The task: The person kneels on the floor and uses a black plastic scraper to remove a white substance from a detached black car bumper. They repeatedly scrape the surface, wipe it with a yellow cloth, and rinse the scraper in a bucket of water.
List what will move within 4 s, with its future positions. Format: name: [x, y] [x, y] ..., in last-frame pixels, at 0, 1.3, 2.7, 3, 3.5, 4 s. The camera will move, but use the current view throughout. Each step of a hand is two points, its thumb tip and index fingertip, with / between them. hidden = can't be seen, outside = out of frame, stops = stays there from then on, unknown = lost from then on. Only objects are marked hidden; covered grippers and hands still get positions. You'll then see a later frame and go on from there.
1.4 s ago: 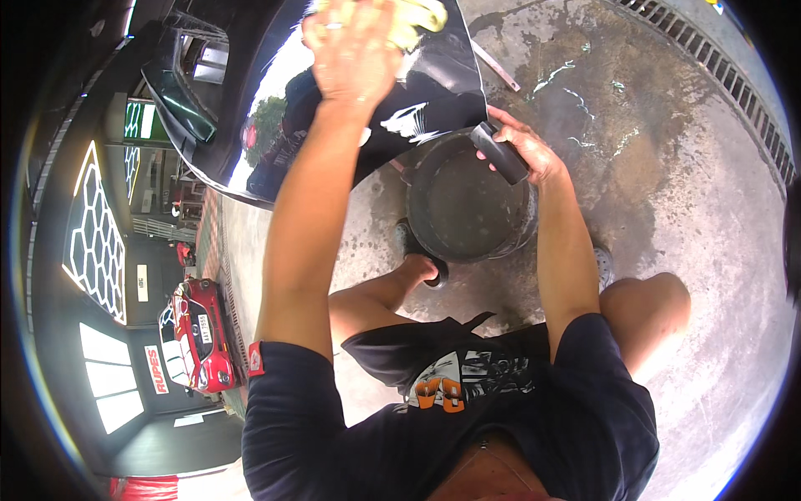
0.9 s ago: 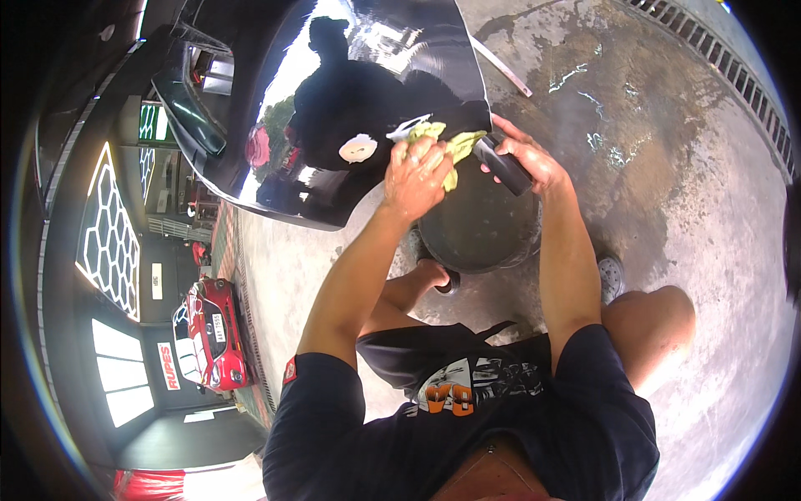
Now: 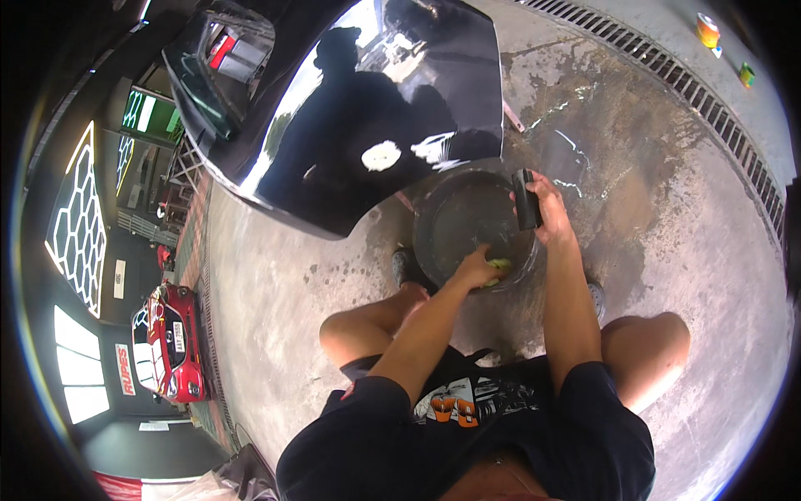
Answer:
yellow cloth: [497, 268] [400, 16] [470, 228] [503, 247] [510, 234] [510, 234]
black scraper block: [526, 199] [539, 182] [543, 178] [547, 181] [534, 179] [544, 180]
left hand: [502, 267]/[488, 256] [384, 27]/outside [458, 237]/[465, 229] [489, 256]/[489, 235] [440, 63]/[432, 13] [470, 117]/[479, 69]
right hand: [530, 183]/[524, 173] [556, 171]/[546, 165] [557, 168]/[552, 160] [562, 170]/[555, 164] [550, 169]/[542, 164] [560, 172]/[553, 166]

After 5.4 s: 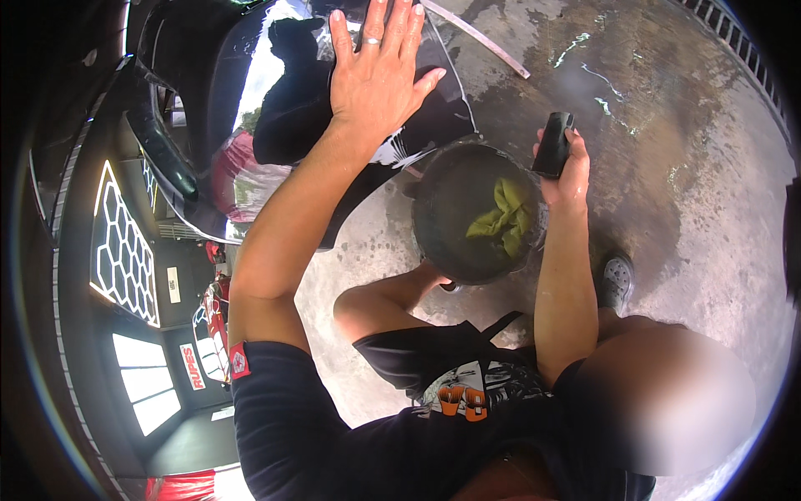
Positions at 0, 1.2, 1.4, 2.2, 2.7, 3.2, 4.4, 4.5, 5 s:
black scraper block: [553, 145] [553, 151] [552, 145] [514, 127] [469, 118] [451, 104] [423, 100] [432, 149] [423, 138]
left hand: [422, 73]/[421, 14] [472, 175]/[465, 121] [472, 214]/[480, 175] [373, 154]/[407, 139] [362, 170]/[427, 140] [360, 177]/[426, 147] [361, 179]/[417, 144] [364, 173]/[413, 139] [368, 174]/[419, 138]
right hand: [569, 133]/[561, 121] [569, 138]/[561, 127] [568, 131]/[558, 121] [501, 134]/[514, 103] [476, 129]/[464, 101] [461, 117]/[430, 98] [438, 118]/[396, 107] [441, 148]/[398, 139] [425, 145]/[389, 134]

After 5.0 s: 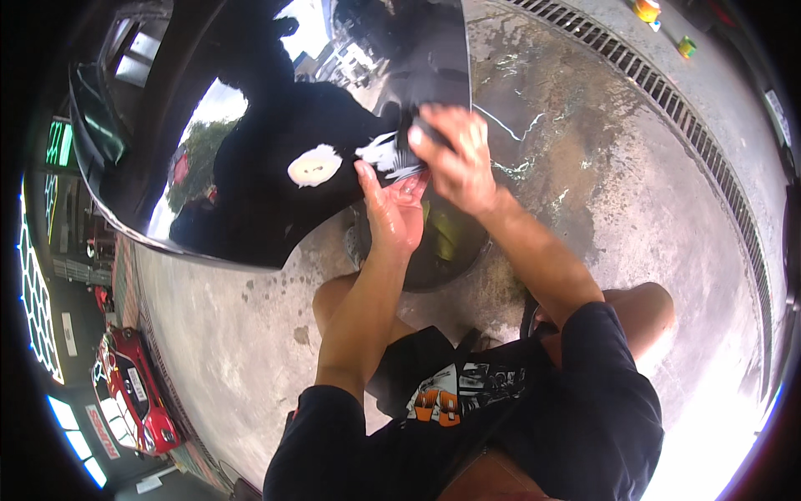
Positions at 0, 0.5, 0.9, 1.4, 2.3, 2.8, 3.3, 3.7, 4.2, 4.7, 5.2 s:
black scraper block: [429, 130] [420, 41] [425, 91] outside [420, 39] [428, 35] [439, 44] [458, 99] [472, 132] [530, 187] [535, 160]
left hand: [346, 169]/[384, 144] [344, 176]/[382, 147] [355, 163]/[391, 137] [354, 171]/[389, 144] [344, 181]/[389, 152] [345, 174]/[390, 146] [347, 170]/[390, 143] [349, 171]/[389, 147] [350, 162]/[383, 138] [485, 279]/[487, 274] outside
right hand: [420, 140]/[404, 118] [421, 66]/[416, 34] [419, 102]/[418, 67] [408, 25]/outside [413, 58]/[420, 18] [426, 53]/[435, 19] [432, 59]/[444, 26] [440, 94]/[458, 63] [464, 143]/[479, 118] [539, 199]/[521, 175] [547, 178]/[532, 149]

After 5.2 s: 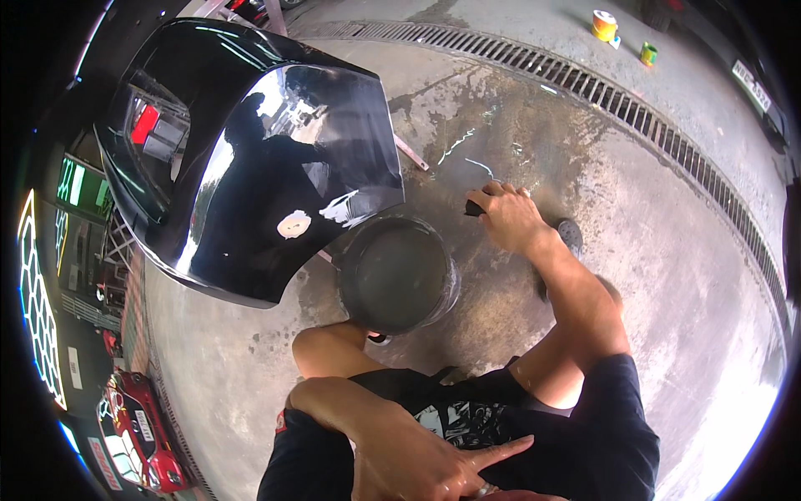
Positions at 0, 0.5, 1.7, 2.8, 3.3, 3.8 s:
black scraper block: [477, 205] [472, 197] [485, 220] [516, 171] [552, 218] [655, 253]
left hand: outside outside [407, 310]/[399, 293] [390, 334]/[386, 311] [414, 338]/[418, 344] [706, 353]/[641, 253]
right hand: [489, 219]/[474, 197] [483, 211]/[467, 189] [494, 227]/[479, 214] [516, 179]/[501, 155] [554, 221]/[545, 198] [662, 234]/[649, 193]

